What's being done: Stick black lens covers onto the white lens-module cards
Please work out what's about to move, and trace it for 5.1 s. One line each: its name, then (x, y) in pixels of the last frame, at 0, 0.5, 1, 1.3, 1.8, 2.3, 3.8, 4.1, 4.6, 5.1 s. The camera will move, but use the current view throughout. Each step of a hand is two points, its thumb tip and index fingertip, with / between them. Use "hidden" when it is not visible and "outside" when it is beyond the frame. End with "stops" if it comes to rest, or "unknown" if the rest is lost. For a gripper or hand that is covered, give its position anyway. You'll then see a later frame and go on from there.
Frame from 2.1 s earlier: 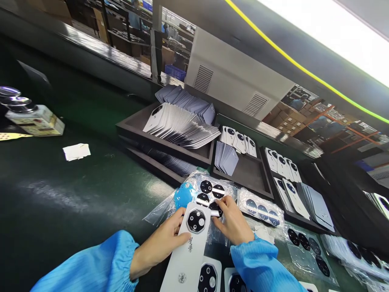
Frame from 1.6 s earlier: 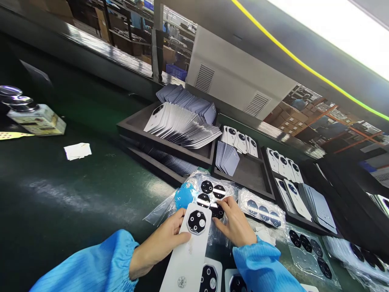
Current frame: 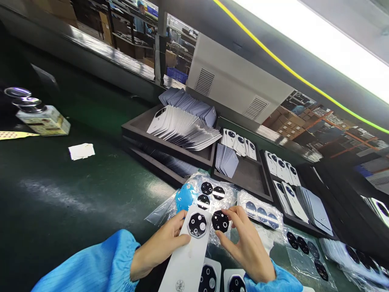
white phone back card: (186, 257) (186, 258) (186, 259) (186, 259) (186, 259) (183, 260) (201, 239) (203, 237) stops
black round lens cover: (220, 221) (198, 227) (198, 226) (198, 226) (198, 226) (195, 227) (210, 215) stops
left hand: (197, 239)/(198, 223) (192, 241)/(194, 229) (194, 240)/(195, 229) (193, 241)/(195, 229) (193, 242)/(195, 230) (190, 234)/(195, 218) (204, 207)/(202, 200) (206, 205)/(210, 210) (203, 207)/(201, 201) (213, 220)/(212, 208)
right hand: (221, 227)/(220, 212) (203, 235)/(198, 215) (201, 236)/(197, 215) (201, 235)/(197, 215) (201, 236)/(197, 216) (199, 236)/(195, 214) (226, 213)/(223, 204) (222, 213)/(217, 217) (222, 211)/(219, 217) (223, 211)/(221, 219)

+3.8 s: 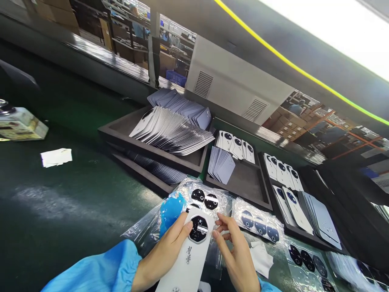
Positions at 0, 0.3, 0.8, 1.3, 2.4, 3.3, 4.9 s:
white phone back card: (186, 260) (187, 259) (186, 259) (185, 257) (172, 267) (185, 264) (197, 258)
black round lens cover: (198, 229) (199, 229) (198, 228) (197, 227) (188, 236) (199, 232) (207, 226)
left hand: (191, 220)/(191, 210) (192, 218)/(199, 222) (190, 220)/(190, 211) (199, 237)/(201, 221) (200, 228)/(192, 219) (206, 218)/(197, 217) (207, 221)/(199, 224)
right hand: (215, 228)/(213, 215) (209, 229)/(205, 232) (208, 228)/(207, 233) (210, 228)/(209, 236) (199, 241)/(198, 247) (208, 220)/(208, 233) (214, 216)/(213, 227)

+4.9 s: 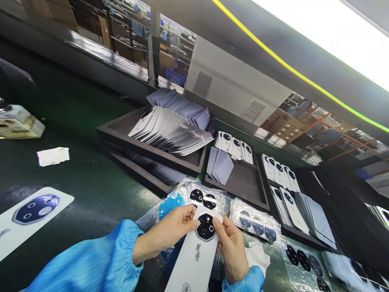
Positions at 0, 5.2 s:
small stack of grey-backed cards: (220, 166) (221, 156)
left hand: (205, 221)/(198, 224) (229, 168)/(227, 162)
right hand: (213, 216)/(212, 227) (218, 142)/(219, 145)

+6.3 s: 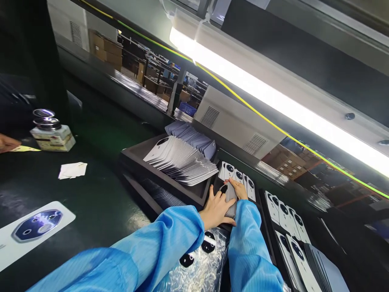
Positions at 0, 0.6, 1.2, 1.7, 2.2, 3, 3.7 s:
small stack of grey-backed cards: (229, 200) (225, 196) (221, 198) (224, 202) hidden hidden (149, 191)
white card with bluish lens module: (12, 244) (12, 244) (12, 244) (12, 244) (12, 244) (6, 254) outside
left hand: (236, 225)/(234, 199) (233, 223)/(233, 198) (226, 219)/(223, 190) (222, 226)/(217, 199) outside outside outside/(22, 241)
right hand: (228, 176)/(225, 177) (225, 172)/(223, 173) (219, 172)/(219, 172) (224, 175)/(225, 176) (155, 211)/(174, 193) (35, 207)/(51, 212) (1, 222)/(45, 236)

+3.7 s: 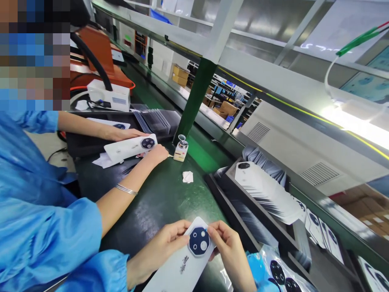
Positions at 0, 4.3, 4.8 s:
white card with bluish lens module: (181, 266) (175, 243) (209, 270)
right hand: (207, 223)/(205, 235) (215, 224)/(206, 230) (255, 249)/(243, 257)

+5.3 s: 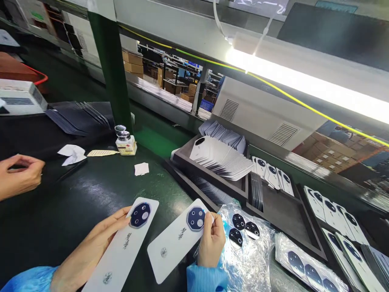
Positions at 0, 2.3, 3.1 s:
white card with bluish lens module: (179, 240) (179, 215) (181, 214)
white card with bluish lens module: (123, 249) (144, 248) (145, 248)
left hand: (134, 216)/(134, 208) (149, 223)/(149, 209) (156, 219)/(153, 208)
right hand: (207, 213)/(203, 220) (205, 220)/(197, 215) (209, 211)/(206, 214)

